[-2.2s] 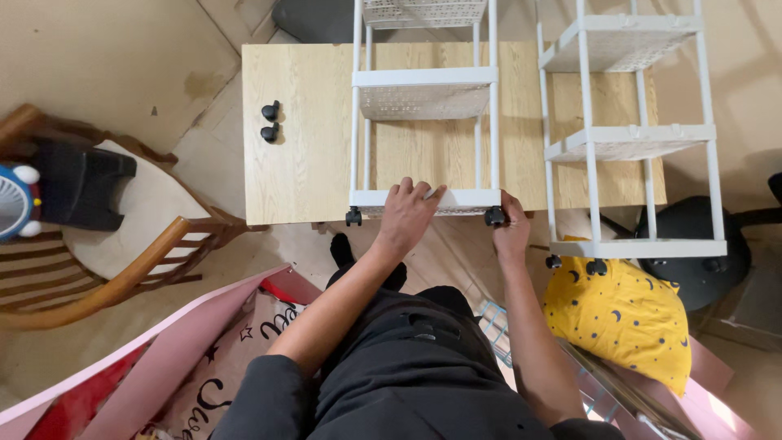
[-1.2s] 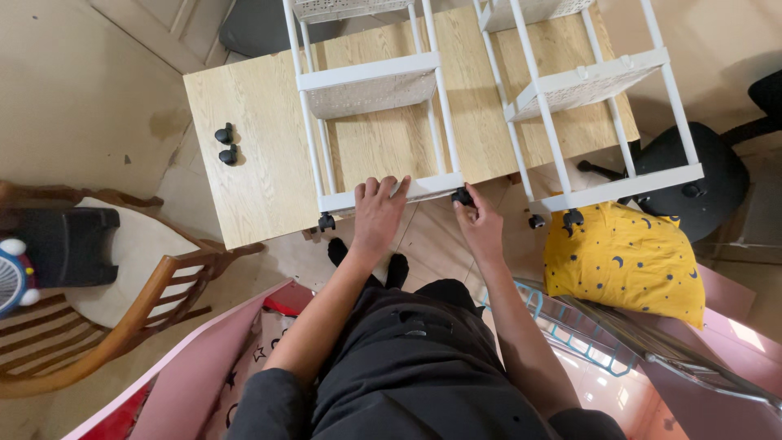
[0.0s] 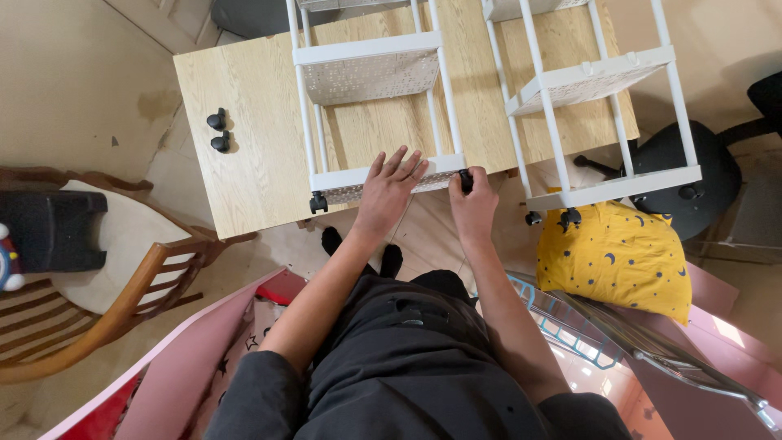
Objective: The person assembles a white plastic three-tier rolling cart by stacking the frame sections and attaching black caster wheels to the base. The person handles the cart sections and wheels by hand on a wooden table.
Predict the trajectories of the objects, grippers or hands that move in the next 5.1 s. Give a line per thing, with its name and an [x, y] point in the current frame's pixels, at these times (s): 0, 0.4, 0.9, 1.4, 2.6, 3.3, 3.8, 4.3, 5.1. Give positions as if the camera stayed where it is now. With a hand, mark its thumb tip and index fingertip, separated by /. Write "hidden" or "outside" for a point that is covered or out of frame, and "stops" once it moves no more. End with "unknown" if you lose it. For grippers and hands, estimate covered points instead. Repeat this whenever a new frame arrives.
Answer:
black caster wheel: [466, 181] [464, 184] [461, 186] [447, 195] [449, 197] [454, 198] [451, 195] [450, 187] [442, 189]
right hand: [456, 175]/[466, 174] [454, 177]/[458, 178] [452, 179]/[453, 190] [455, 181]/[445, 190] [460, 179]/[449, 190] [458, 200]/[455, 184] [455, 197]/[453, 187] [458, 188]/[453, 179] [450, 191]/[446, 183]

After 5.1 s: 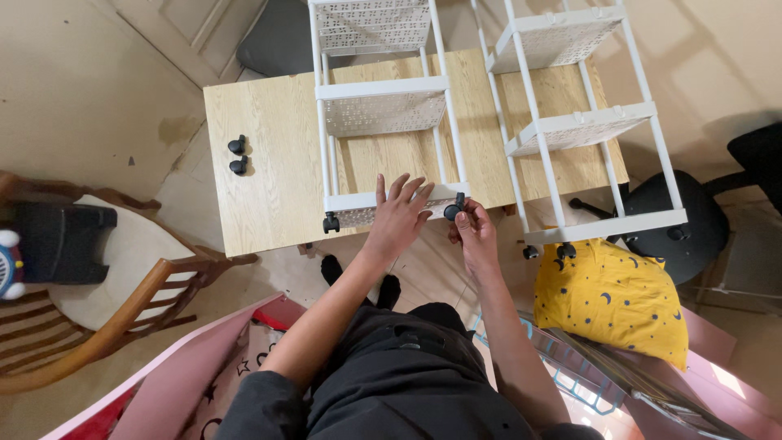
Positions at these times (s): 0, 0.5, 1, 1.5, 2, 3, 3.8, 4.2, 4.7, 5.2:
white plastic tiered cart: [384, 108] [384, 108] [384, 108] [384, 108] [384, 108] [384, 108] [384, 108] [387, 98] [372, 94] [352, 84]
black caster wheel: [453, 209] [398, 207] [259, 187] [228, 187] [244, 178] stops
left hand: [427, 212]/[430, 183] [398, 225]/[389, 199] [259, 200]/[246, 182] [222, 197]/[219, 180] [233, 186]/[237, 172] [225, 176]/[225, 154] [321, 224]/[320, 190] [328, 220]/[325, 192] [318, 217]/[316, 189] [336, 208]/[349, 175]
right hand: [461, 211]/[457, 203] [403, 206]/[400, 197] [264, 193]/[262, 176] [233, 193]/[237, 182] [249, 198]/[251, 174] [229, 186]/[229, 160] [324, 214]/[333, 188] [335, 207]/[336, 182] [352, 203]/[349, 181] [418, 201]/[415, 177]

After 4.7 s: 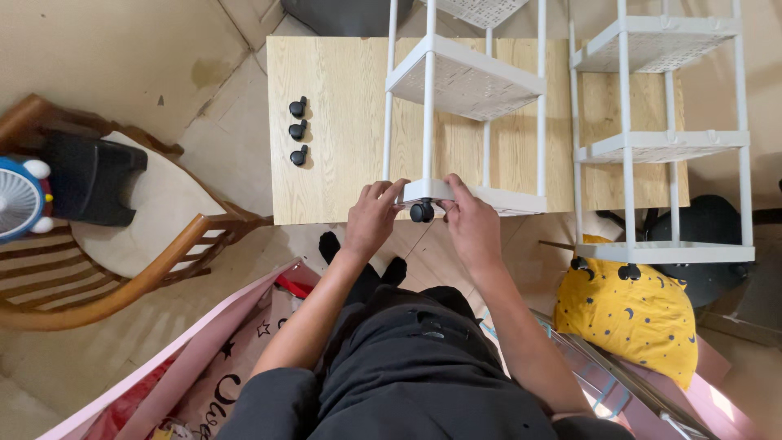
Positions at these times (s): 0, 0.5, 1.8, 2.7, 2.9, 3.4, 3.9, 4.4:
white plastic tiered cart: [464, 81] [447, 68] [448, 71] [447, 71] [449, 73] [441, 62] stops
black caster wheel: [422, 211] [422, 211] [492, 207] [492, 212] [499, 212] [494, 222] [460, 223] [303, 143]
left hand: [400, 208]/[404, 180] [437, 208]/[462, 177] [459, 207]/[481, 183] [458, 206]/[486, 183] [457, 208]/[487, 183] [468, 221]/[488, 200] [457, 237]/[455, 216] [308, 163]/[297, 136]
right hand: [447, 202]/[447, 178] [507, 205]/[508, 180] [505, 197]/[491, 205] [500, 199]/[487, 206] [497, 207]/[489, 206] [496, 219]/[484, 215] [458, 221]/[450, 214] [319, 162]/[317, 132]

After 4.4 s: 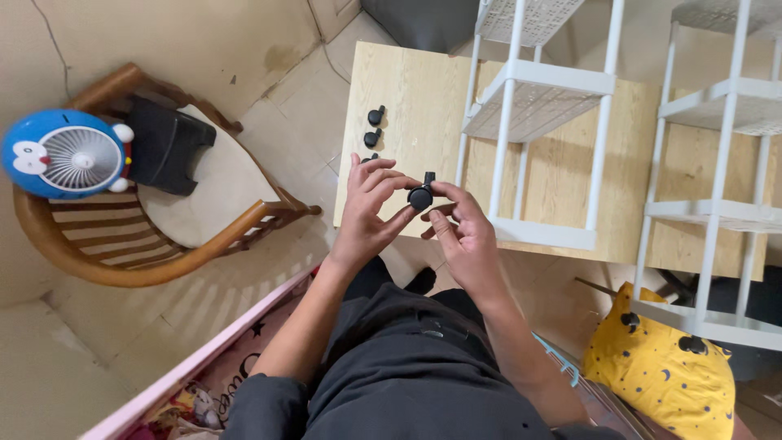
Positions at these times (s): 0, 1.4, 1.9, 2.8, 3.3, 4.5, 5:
white plastic tiered cart: [535, 98] [535, 98] [535, 98] [535, 98] [520, 126] [560, 197] [586, 220]
black caster wheel: [422, 194] [382, 119] [374, 114] stops
left hand: [416, 209]/[415, 185] [373, 124]/[378, 115] [367, 123]/[378, 106] [409, 210]/[421, 185] [452, 261]/[458, 229] [511, 324]/[507, 299] [514, 317]/[525, 296]
right hand: [431, 213]/[434, 184] [384, 126]/[389, 115] [384, 119]/[393, 112] [467, 227]/[472, 211] [527, 268]/[535, 243] [589, 336]/[595, 316] [654, 329]/[665, 312]

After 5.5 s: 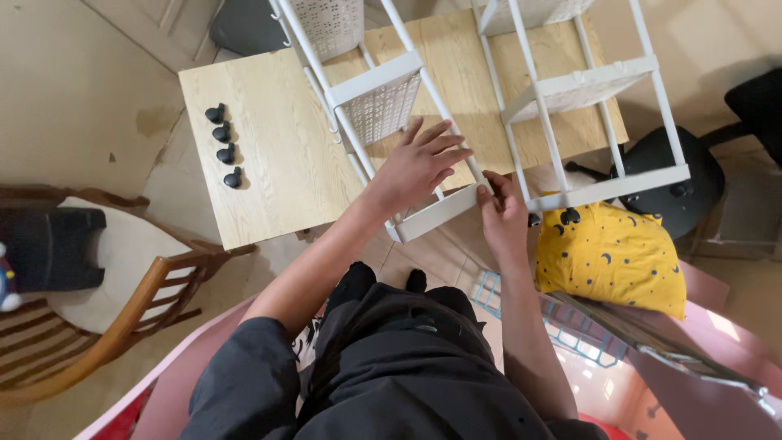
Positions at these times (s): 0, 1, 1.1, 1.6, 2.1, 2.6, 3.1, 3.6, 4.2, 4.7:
white plastic tiered cart: [376, 98] [385, 87] [386, 88] [389, 92] [374, 94] [368, 88] [370, 77] [358, 69] [401, 48] [410, 43]
left hand: [450, 174]/[469, 154] [466, 169]/[476, 166] [467, 170]/[476, 166] [467, 170]/[481, 162] [370, 197]/[362, 159] [392, 236]/[388, 199] [395, 232]/[396, 210] [398, 232]/[400, 202] [445, 208]/[443, 179] [445, 198]/[444, 181]
right hand: [482, 189]/[486, 176] [474, 203]/[476, 166] [473, 201]/[475, 164] [480, 196]/[487, 165] [449, 194]/[448, 171] [371, 202]/[380, 172] [392, 180]/[396, 149] [457, 165]/[462, 141] [494, 153]/[495, 134] [499, 161]/[499, 142]

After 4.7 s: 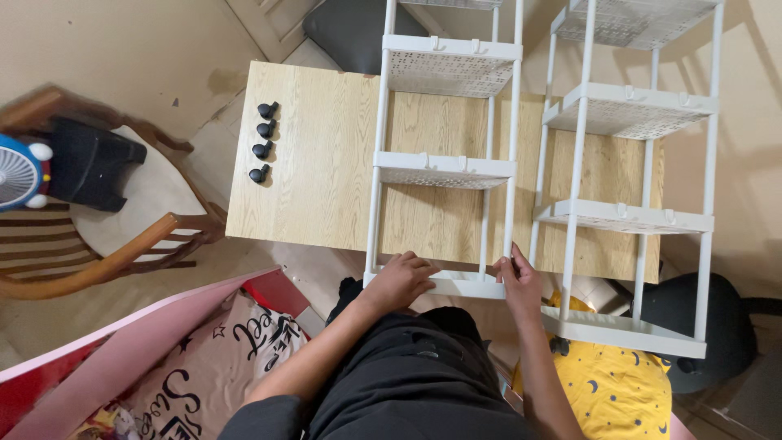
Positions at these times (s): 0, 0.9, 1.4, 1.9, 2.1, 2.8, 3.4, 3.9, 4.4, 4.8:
white plastic tiered cart: [447, 127] [452, 142] stops
small white plastic hook: [425, 161] [427, 178] [431, 185] [435, 176] [440, 165] [378, 180] [333, 190] [347, 186] stops
small white plastic hook: [463, 164] [470, 179] [473, 184] [477, 177] [476, 169] [421, 179] [349, 198] [350, 186] stops
left hand: [433, 286]/[438, 268] [441, 184]/[433, 157] [439, 183]/[439, 168] [445, 179]/[440, 166] [444, 170]/[439, 155] [331, 182]/[324, 162] [265, 171]/[264, 153] [280, 152]/[281, 137] [290, 146]/[286, 134] [285, 150]/[286, 132]
right hand: [502, 261]/[509, 241] [471, 187]/[475, 161] [469, 188]/[471, 170] [466, 180]/[469, 164] [465, 179]/[472, 161] [359, 185]/[365, 160] [277, 181]/[281, 162] [293, 157]/[294, 141] [296, 151]/[293, 133] [292, 152]/[294, 131]

